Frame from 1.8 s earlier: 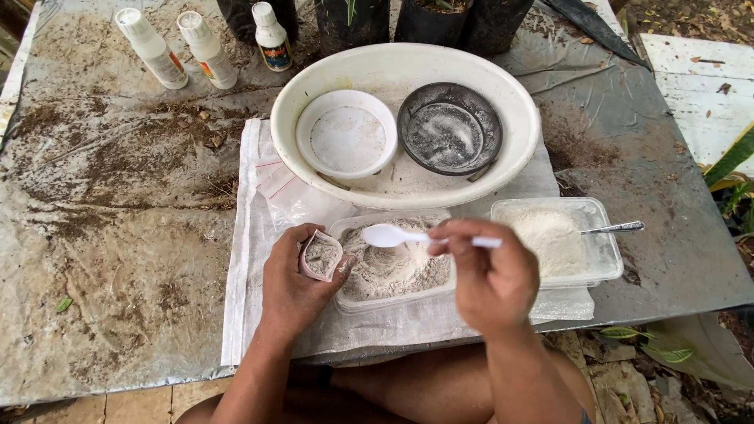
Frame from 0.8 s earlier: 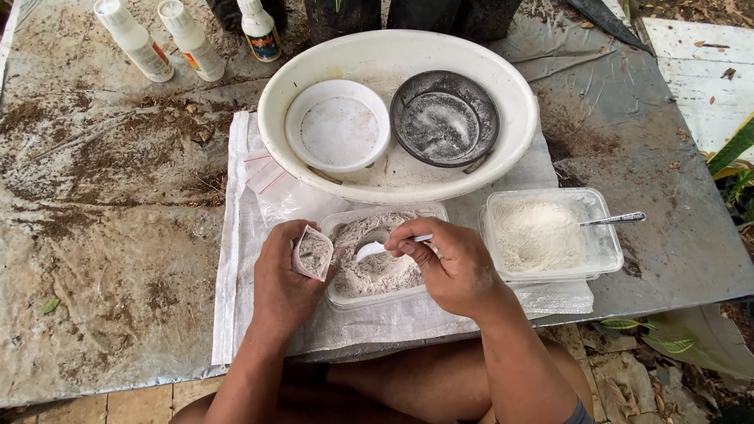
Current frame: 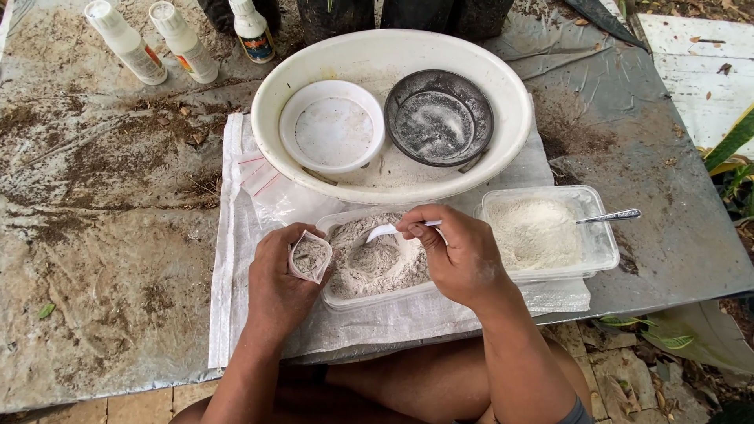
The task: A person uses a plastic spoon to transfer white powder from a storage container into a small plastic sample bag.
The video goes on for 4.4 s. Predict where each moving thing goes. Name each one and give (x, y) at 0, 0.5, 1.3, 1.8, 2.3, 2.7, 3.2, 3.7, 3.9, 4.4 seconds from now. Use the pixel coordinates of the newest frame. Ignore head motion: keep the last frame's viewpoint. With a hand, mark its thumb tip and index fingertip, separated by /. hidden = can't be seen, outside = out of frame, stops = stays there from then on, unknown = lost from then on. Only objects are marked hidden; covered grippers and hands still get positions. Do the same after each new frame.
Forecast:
white plastic spoon: (402, 227) (411, 235) (407, 242) (417, 232) (435, 222) (362, 245) (411, 231) (410, 227) (425, 219) (384, 241)
left hand: (333, 260)/(312, 231) (334, 257)/(310, 228) (333, 257)/(309, 228) (338, 268)/(305, 225) (325, 292)/(308, 229) (326, 290)/(310, 225) (324, 288)/(301, 221) (318, 290)/(299, 225) (317, 294)/(297, 218) (267, 230)/(284, 232)
right hand: (412, 223)/(402, 219) (415, 227)/(409, 224) (407, 235)/(402, 229) (428, 213)/(422, 208) (463, 198)/(457, 191) (386, 240)/(379, 232) (431, 221)/(424, 215) (421, 212)/(417, 209) (450, 200)/(448, 194) (409, 249)/(400, 241)

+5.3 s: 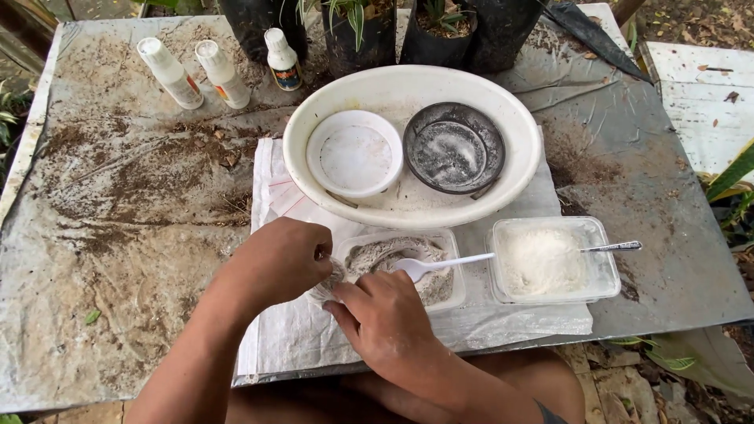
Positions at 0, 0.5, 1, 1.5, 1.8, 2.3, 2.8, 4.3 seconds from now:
small clear zip bag of powder: (328, 280) (317, 288) (315, 296) (331, 284) stops
left hand: (318, 263)/(315, 271) (294, 274)/(286, 288) (289, 292)/(273, 303) (333, 327)/(303, 266) (330, 310)/(324, 264) (364, 304)/(350, 266) (348, 313)/(344, 256) (351, 331)/(341, 251)
right hand: (329, 304)/(338, 295) (354, 298)/(343, 303) (340, 301)/(342, 315) (340, 302)/(346, 311) (332, 304)/(343, 321) (474, 259)/(504, 225) (434, 251)/(438, 241) (446, 234)/(444, 234)

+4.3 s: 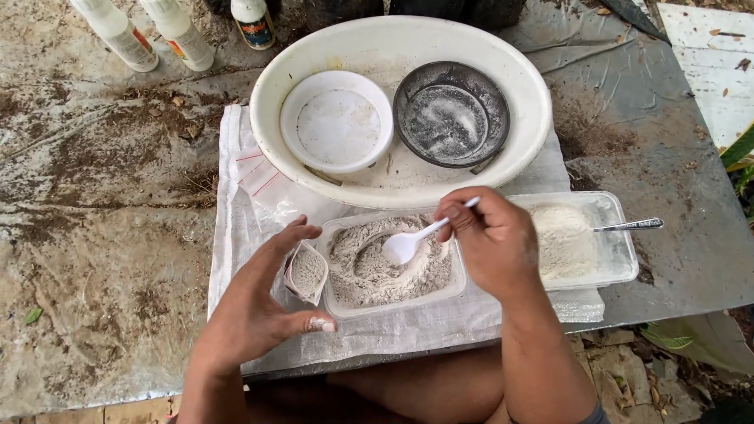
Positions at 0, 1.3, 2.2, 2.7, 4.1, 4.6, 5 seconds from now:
white plastic spoon: (429, 230) (425, 231) (415, 252) (413, 234) (342, 286) (411, 244) (430, 231)
left hand: (332, 326)/(319, 231) (335, 299)/(314, 246) (338, 295)/(323, 240) (274, 304)/(278, 217) (330, 318)/(313, 237) (316, 317)/(310, 245) (316, 317)/(307, 241)
right hand: (444, 208)/(441, 209) (447, 212)/(438, 214) (466, 256)/(451, 247) (432, 213)/(425, 218) (386, 302)/(374, 290) (430, 236)/(423, 230) (470, 201)/(461, 203)

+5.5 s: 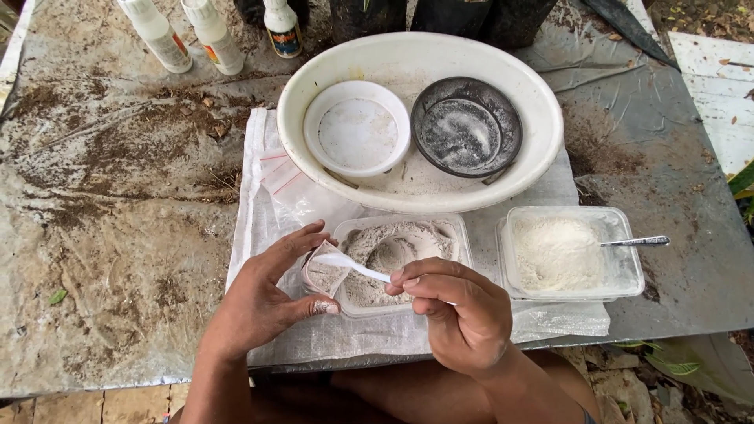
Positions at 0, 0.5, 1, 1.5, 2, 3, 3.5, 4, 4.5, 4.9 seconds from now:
white plastic spoon: (370, 272) (426, 247) (440, 238) (411, 260) (428, 239) (372, 268) (367, 274) (380, 270) (440, 240) (432, 240)
right hand: (420, 300)/(410, 288) (444, 235)/(434, 234) (489, 218)/(478, 218) (463, 281)/(448, 268) (445, 233)/(440, 228) (422, 294)/(413, 286) (411, 296)/(398, 283) (422, 299)/(408, 285) (463, 228)/(452, 230) (450, 224)/(443, 230)

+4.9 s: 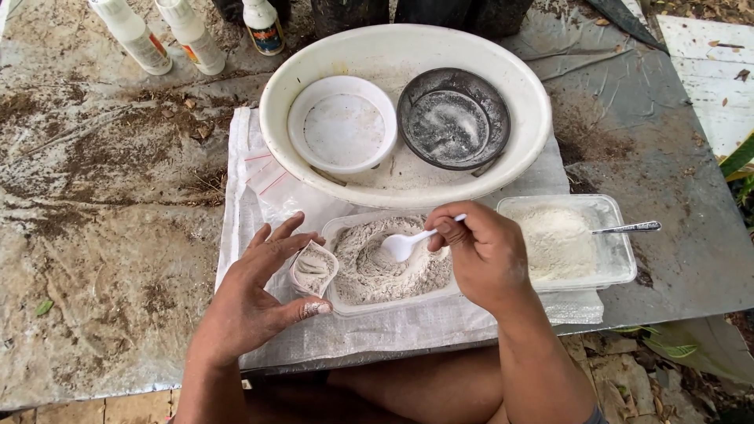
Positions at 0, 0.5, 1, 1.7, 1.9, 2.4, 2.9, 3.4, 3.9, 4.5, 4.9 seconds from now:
white plastic spoon: (421, 236) (427, 229) (380, 262) (424, 235) (410, 237) (407, 246) (424, 252) (412, 248) (414, 255) (426, 238) (415, 238)
right hand: (438, 219)/(431, 225) (450, 206)/(444, 211) (427, 274)/(412, 264) (445, 224)/(435, 224) (427, 223)/(419, 225) (465, 243)/(447, 234) (478, 263)/(458, 250) (431, 247)/(413, 245) (419, 250)/(412, 249) (448, 216)/(438, 224) (432, 220)/(420, 224)

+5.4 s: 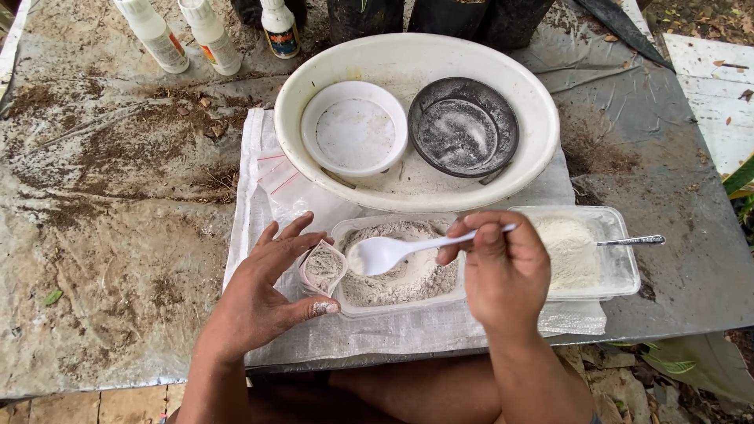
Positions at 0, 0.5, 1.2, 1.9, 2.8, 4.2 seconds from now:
white plastic spoon: (426, 244) (381, 267) (432, 237) (365, 273) (407, 254) (435, 241)
right hand: (485, 230)/(470, 226) (435, 288)/(424, 284) (458, 223)/(448, 226) (410, 302)/(396, 291) (426, 240)/(417, 239) (455, 229)/(445, 230)

